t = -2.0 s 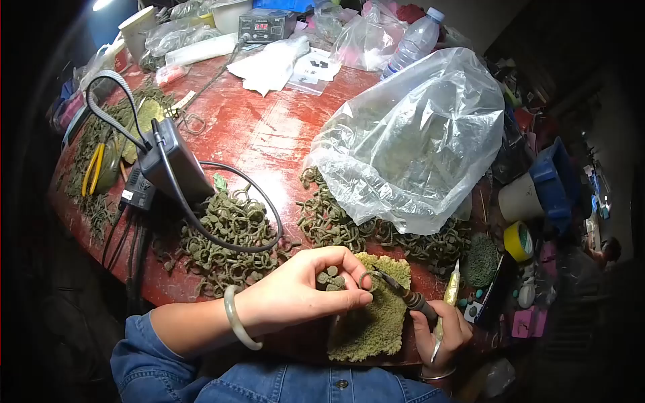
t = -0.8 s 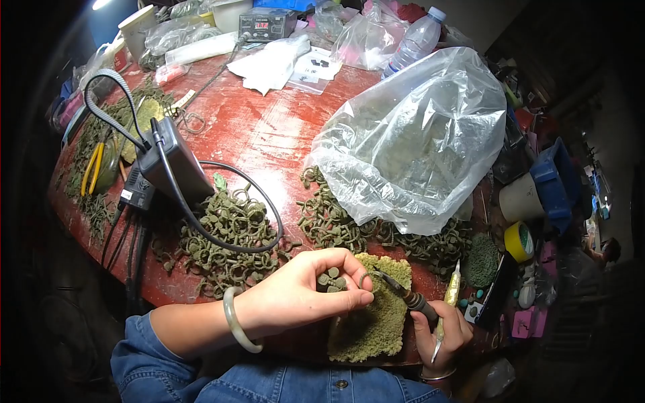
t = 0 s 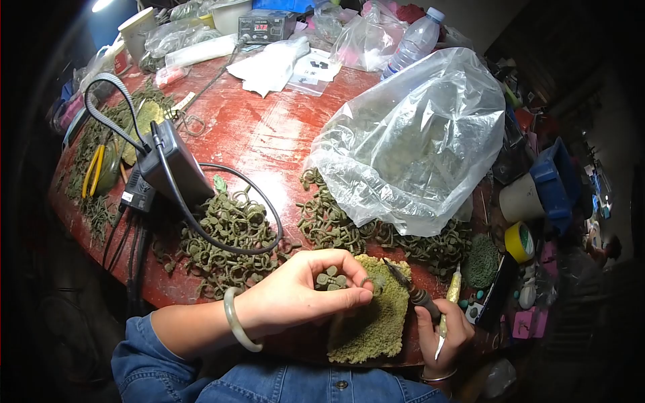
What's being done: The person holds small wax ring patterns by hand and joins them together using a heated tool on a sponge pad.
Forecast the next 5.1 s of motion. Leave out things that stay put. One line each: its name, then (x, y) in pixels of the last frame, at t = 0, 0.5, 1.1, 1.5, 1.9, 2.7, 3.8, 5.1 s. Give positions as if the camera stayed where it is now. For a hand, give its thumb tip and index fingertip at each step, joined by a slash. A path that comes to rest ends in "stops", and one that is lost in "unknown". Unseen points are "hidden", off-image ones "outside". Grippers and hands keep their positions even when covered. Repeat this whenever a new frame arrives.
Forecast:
black soldering iron: (416, 295) (415, 296) (432, 308) (429, 307) (443, 301) (445, 283) (448, 264) (450, 311)
yellow-handled carving tool: (451, 297) (452, 297) (468, 303) (466, 302) (468, 295) (469, 279) (472, 274) (451, 286)
bunch of green wax rings: (331, 279) (330, 280) (331, 275) (332, 278) (335, 279) (337, 285) (336, 282) (344, 295)
left hand: (367, 298)/(366, 288) (366, 302)/(367, 292) (363, 302)/(362, 272) (363, 308)/(364, 274) (365, 310)/(366, 276) (365, 310)/(373, 281) (375, 303)/(366, 295) (369, 321)/(378, 298)
right hand: (417, 310)/(435, 306) (418, 311)/(435, 306) (425, 319)/(446, 309) (422, 319)/(444, 309) (433, 306)/(452, 301) (434, 296)/(443, 288) (430, 291)/(451, 283) (405, 320)/(429, 311)

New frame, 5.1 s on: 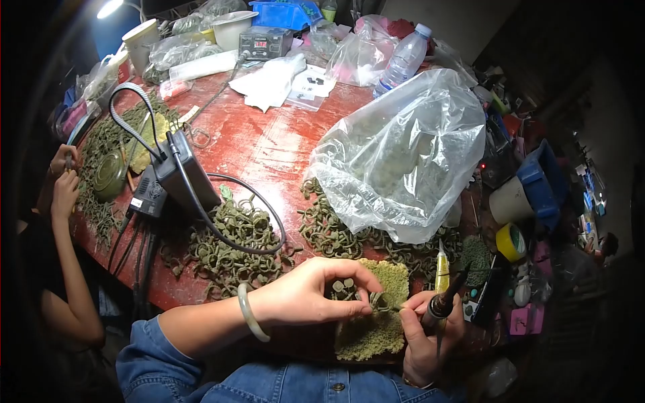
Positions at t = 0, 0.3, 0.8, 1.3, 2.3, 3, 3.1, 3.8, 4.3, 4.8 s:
black soldering iron: (442, 302) (453, 288) (413, 292) (431, 296) (421, 303) (419, 305) (417, 305) (417, 306) (406, 296) (423, 295)
yellow-handled carving tool: (441, 279) (434, 279) (432, 286) (454, 289) (454, 297) (454, 298) (454, 298) (452, 298) (440, 287) (434, 281)
bunch of green wax rings: (344, 290) (343, 288) (337, 275) (331, 272) (332, 276) (331, 277) (331, 278) (333, 280) (332, 280) (343, 291)
green wax ring: (383, 304) (380, 303) (371, 290) (375, 280) (372, 279) (370, 279) (370, 279) (369, 281) (365, 281) (370, 301)
left hand: (367, 312)/(375, 292) (366, 310)/(374, 295) (366, 297)/(364, 285) (370, 275)/(368, 282) (365, 295)/(370, 267) (367, 298)/(375, 267) (366, 299)/(374, 268) (367, 303)/(374, 272) (365, 300)/(372, 272) (371, 318)/(371, 300)
right hand: (401, 313)/(423, 303) (409, 315)/(428, 305) (398, 308)/(415, 301) (416, 306)/(435, 299) (411, 313)/(432, 302) (410, 314)/(431, 303) (409, 314)/(431, 302) (406, 315)/(429, 303) (396, 310)/(418, 297) (390, 315)/(416, 299)

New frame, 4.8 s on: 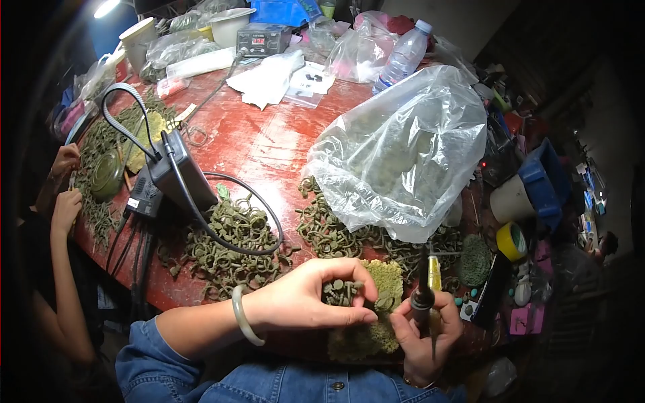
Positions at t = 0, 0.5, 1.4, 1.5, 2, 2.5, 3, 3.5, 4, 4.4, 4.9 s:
black soldering iron: (422, 296) (426, 294) (423, 306) (421, 306) (416, 308) stops
yellow-handled carving tool: (434, 282) (453, 287) (458, 300) (457, 300) stops
green wax ring: (369, 303) (364, 289) stops
left hand: (369, 320)/(369, 302) (368, 299)/(359, 294) (361, 298)/(366, 273) (361, 302)/(370, 275) (360, 302)/(371, 272) (362, 303)/(374, 274) (364, 305)/(376, 275) (363, 306)/(374, 277) (361, 303)/(372, 278) (361, 302)/(368, 284) (361, 301)/(366, 287)
right hand: (389, 317)/(415, 300) (420, 310)/(433, 301) (419, 319)/(435, 307) (415, 319)/(432, 306) (411, 319)/(429, 307) stops

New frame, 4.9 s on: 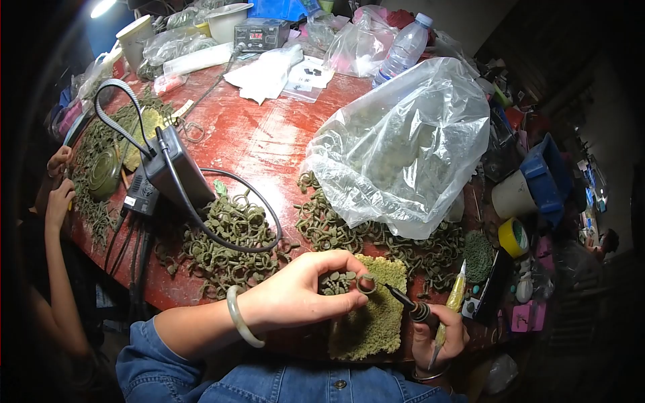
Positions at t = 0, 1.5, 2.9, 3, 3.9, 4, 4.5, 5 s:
black soldering iron: (416, 310) hidden (398, 310) (398, 310) (397, 308) (400, 308) (423, 297) (428, 297)
yellow-handled carving tool: (455, 299) hidden (440, 298) (440, 298) (436, 297) (440, 297) (455, 295) (458, 296)
left hand: (362, 299)/(366, 285) (362, 300)/(364, 288) (359, 297)/(366, 284) (360, 298)/(366, 285) (361, 300)/(365, 288) (362, 299)/(365, 287) (362, 289)/(361, 282) (362, 286)/(361, 279)

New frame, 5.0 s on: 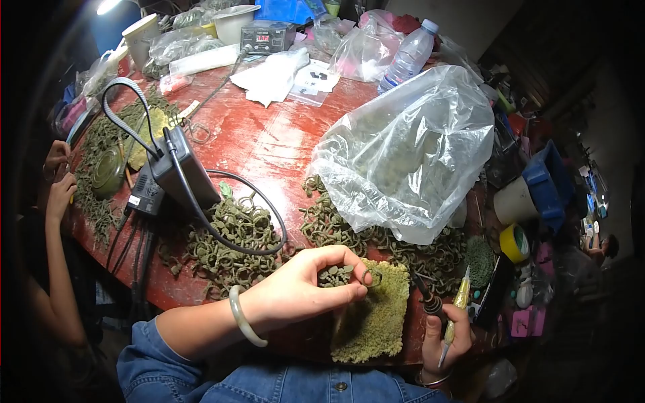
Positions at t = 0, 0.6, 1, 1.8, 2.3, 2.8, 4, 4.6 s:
black soldering iron: (430, 301) (423, 310) (412, 312) (412, 312) (412, 312) (405, 315) (410, 311) (412, 311)
yellow-handled carving tool: (460, 300) (456, 301) (447, 303) stops
right hand: (426, 314)/(442, 308) (416, 322)/(433, 312) (409, 322)/(426, 311) unknown

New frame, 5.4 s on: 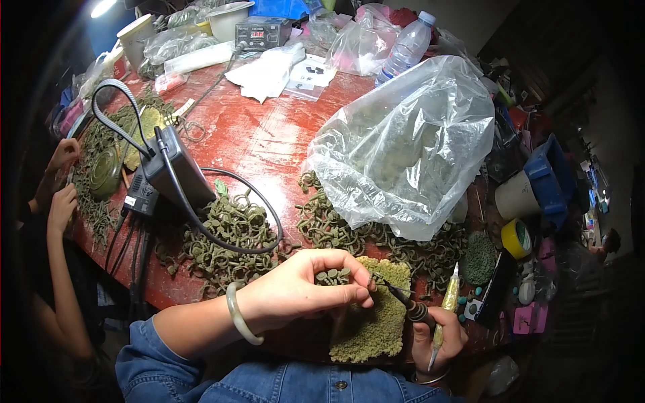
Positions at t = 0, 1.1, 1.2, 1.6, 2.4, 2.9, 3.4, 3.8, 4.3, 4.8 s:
black soldering iron: (415, 310) (421, 309) (421, 309) (422, 309) (420, 307) (422, 308) (441, 276) (444, 253) (445, 305) (423, 331)
yellow-handled carving tool: (450, 300) (454, 300) (454, 300) (454, 301) (457, 301) (458, 302) (468, 277) (462, 270) (436, 283) (423, 291)
bunch of green wax rings: (334, 278) (333, 278) (333, 279) (332, 279) (330, 277) (332, 279) (337, 300) (342, 305) (340, 295) (343, 299)
left hand: (366, 292)/(367, 285) (364, 303)/(372, 269) (364, 305)/(373, 270) (364, 305)/(372, 271) (364, 303)/(372, 266) (363, 304)/(372, 267) (365, 334)/(382, 306) (365, 335)/(368, 323) (369, 322)/(373, 307) (370, 320)/(372, 308)

